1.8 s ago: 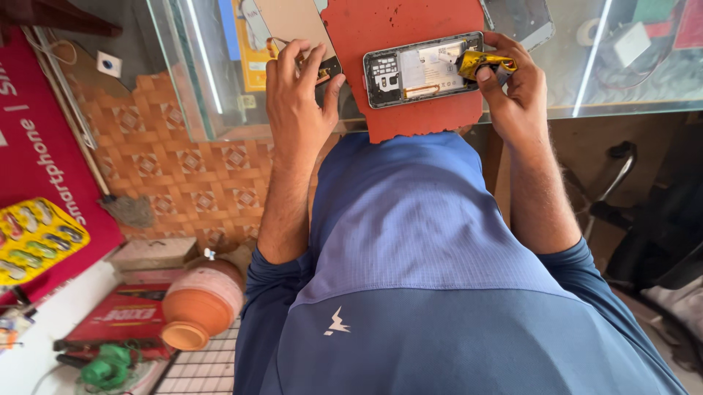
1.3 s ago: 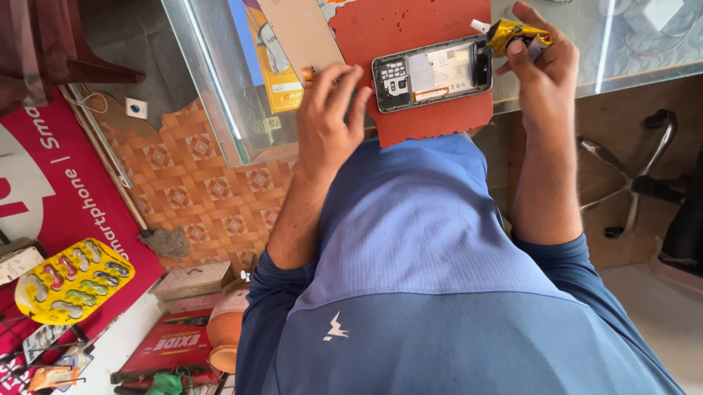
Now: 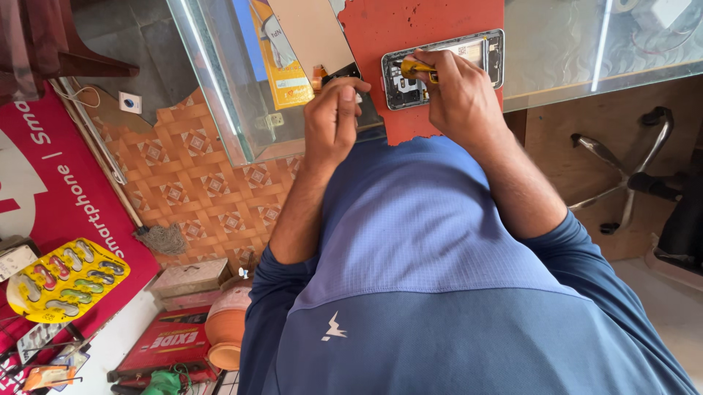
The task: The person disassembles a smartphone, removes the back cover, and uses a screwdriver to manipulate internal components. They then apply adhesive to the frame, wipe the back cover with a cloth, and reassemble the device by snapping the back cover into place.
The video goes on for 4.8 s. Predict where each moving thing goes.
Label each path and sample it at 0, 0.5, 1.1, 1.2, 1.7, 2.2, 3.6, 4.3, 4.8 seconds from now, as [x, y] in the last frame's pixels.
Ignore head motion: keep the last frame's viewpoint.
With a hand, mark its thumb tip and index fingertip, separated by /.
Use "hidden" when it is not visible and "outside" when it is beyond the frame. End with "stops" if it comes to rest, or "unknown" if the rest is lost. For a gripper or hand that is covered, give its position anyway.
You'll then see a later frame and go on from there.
yellow glue tube: [418, 70] [411, 63] [409, 70] [409, 73] [410, 89] [416, 105] [486, 90] [528, 78] [516, 35]
small white glue cap: [358, 98] [369, 101] [373, 99] [373, 98] [373, 97] [373, 96] [368, 92] stops
left hand: [349, 85]/[360, 97] [361, 88]/[369, 96] [369, 86]/[379, 76] [370, 86]/[379, 74] [370, 86]/[378, 77] [369, 84]/[377, 79] [363, 77]/[375, 64] [359, 81]/[370, 69] [360, 82]/[368, 78]
right hand: [426, 76]/[425, 56] [425, 68]/[417, 48] [433, 77]/[414, 58] [434, 80]/[413, 61] [432, 97]/[413, 79] [440, 112]/[419, 94] [500, 99]/[494, 83] [533, 80]/[535, 76] [525, 37]/[529, 31]

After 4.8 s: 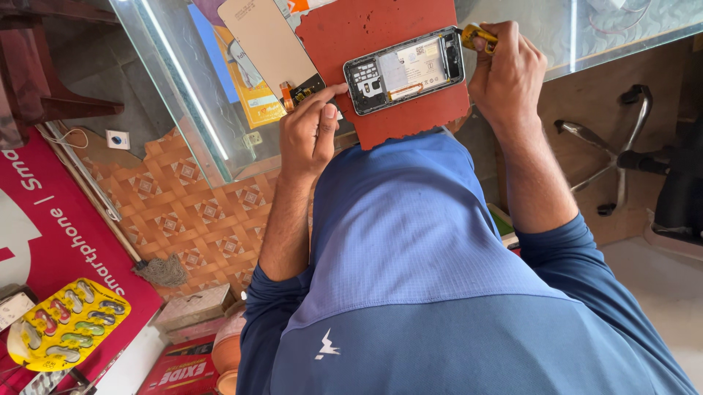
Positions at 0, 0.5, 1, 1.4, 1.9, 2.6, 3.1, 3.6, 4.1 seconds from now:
yellow glue tube: [479, 38] [482, 51] [490, 79] [482, 74] [377, 65] [396, 59] [422, 49] [443, 42] [469, 36]
left hand: [333, 103]/[341, 96] [333, 103]/[343, 99] [335, 100]/[346, 87] [336, 100]/[345, 87] [335, 104]/[342, 108] [338, 106]/[341, 120] stops
right hand: [488, 40]/[491, 34] [496, 57]/[493, 49] [500, 82]/[500, 79] [484, 73]/[485, 72] [385, 68]/[385, 59] [403, 57]/[405, 48] [427, 48]/[430, 42] [447, 38]/[454, 39] [475, 33]/[482, 32]

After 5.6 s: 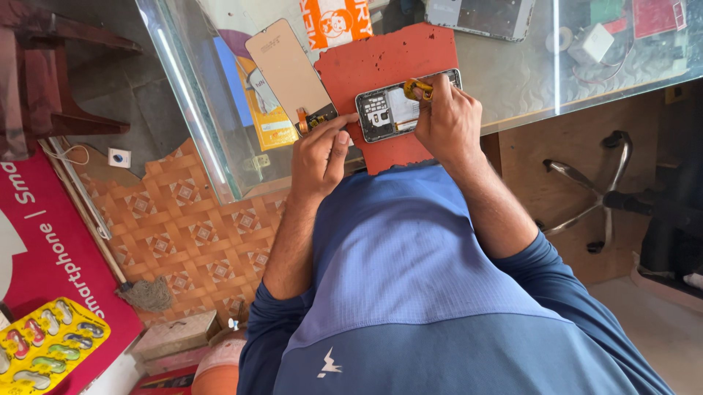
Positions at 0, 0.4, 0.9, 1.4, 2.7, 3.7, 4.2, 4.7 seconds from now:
yellow glue tube: [418, 89] [475, 77] [385, 115] [383, 141] [397, 190] [421, 180] [541, 69] hidden
small white glue cap: hidden [349, 146] [365, 123] [389, 162] [454, 185] hidden hidden hidden
left hand: [345, 129]/[350, 133] [344, 137]/[349, 136] [354, 131]/[373, 125] [381, 155]/[392, 159] [408, 182]/[413, 154] [414, 172]/[432, 130] [436, 172]/[391, 88] [334, 142]/[290, 100]
right hand: [422, 91]/[425, 80] [468, 84]/[474, 69] [372, 172]/[380, 128] [388, 161]/[398, 153] [445, 177]/[444, 174] [423, 165]/[441, 168] [521, 79]/[540, 57] outside

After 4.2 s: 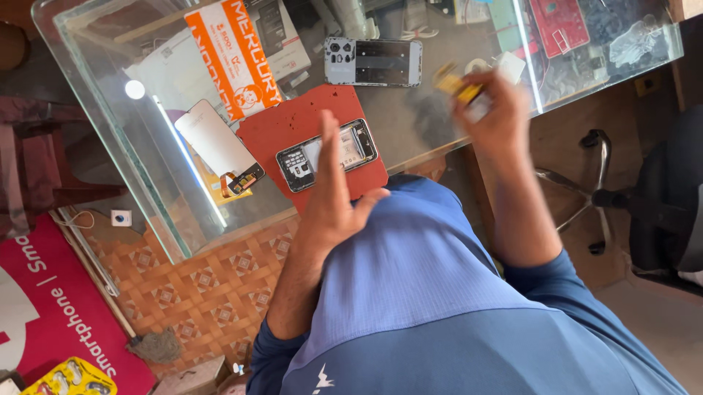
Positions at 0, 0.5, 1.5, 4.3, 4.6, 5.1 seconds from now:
yellow glue tube: [467, 90] hidden hidden outside stops
mint phone back cover with grey inside: [373, 63] [373, 63] [384, 72] [295, 167] [320, 154] [316, 169]
green cloth: hidden hidden hidden hidden [398, 132] [352, 162]
left hand: [390, 191]/[333, 127] [301, 177]/[255, 148] [333, 194]/[287, 147] [282, 151]/[279, 139] [344, 155]/[322, 126] [329, 156]/[321, 152]
right hand: [458, 98]/[468, 79] [524, 15]/outside [403, 94]/[413, 77] unknown

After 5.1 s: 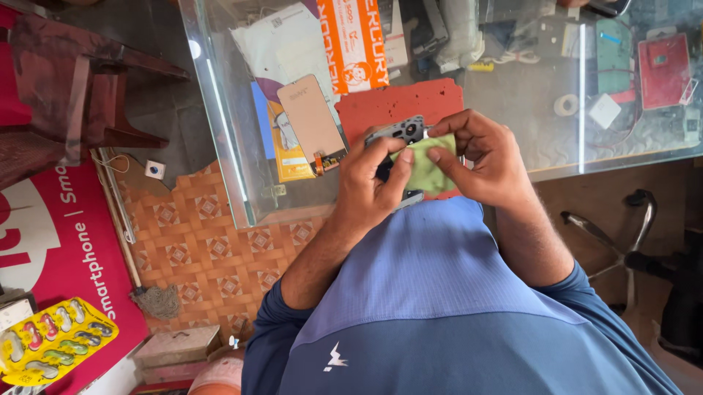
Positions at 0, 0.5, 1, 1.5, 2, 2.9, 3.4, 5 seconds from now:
green cloth: [428, 165] [432, 162] [440, 165] [448, 160] [451, 163] [450, 157] [443, 166] [446, 160]
left hand: [414, 152]/[406, 147] [406, 148]/[401, 150] [410, 158]/[408, 151] [418, 159]/[412, 149] [405, 156]/[408, 149] [407, 159]/[396, 137] [404, 160]/[395, 137] [409, 166]/[401, 155]
right hand: [437, 148]/[435, 132] [425, 152]/[425, 140] [422, 159]/[431, 147] [432, 160]/[432, 144] [422, 158]/[426, 143] [429, 145]/[435, 128] [427, 145]/[428, 138] [421, 153]/[425, 157]

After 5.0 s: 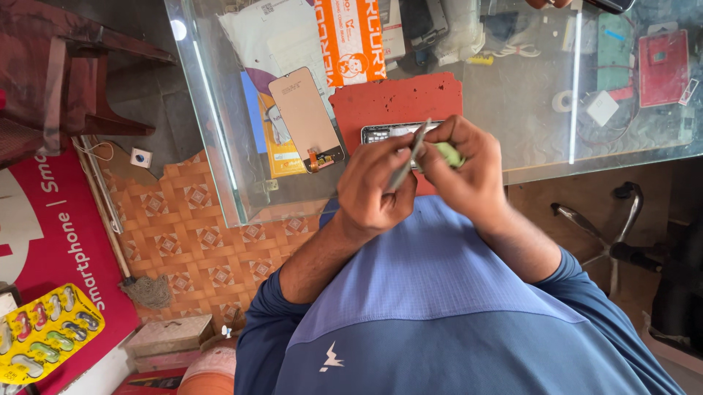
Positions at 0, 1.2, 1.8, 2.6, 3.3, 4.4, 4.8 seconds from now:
smartphone body: [404, 143] [404, 143] [404, 143] [404, 143] [404, 143] [406, 127] [420, 121]
mint phone back cover with grey inside: [409, 157] [379, 154] [435, 99] [403, 139] [402, 138] [407, 131] [421, 124]
left hand: [410, 161]/[403, 149] [371, 142]/[343, 107] [356, 150]/[322, 108] [371, 168]/[352, 116] [365, 170]/[363, 139] [379, 138]/[390, 124] [393, 126]/[396, 123]
right hand: [421, 147]/[425, 152] [701, 59]/[695, 55] [447, 148]/[440, 110] [417, 168]/[398, 143] [417, 168]/[395, 145] [428, 138]/[412, 122] [430, 131]/[426, 107]

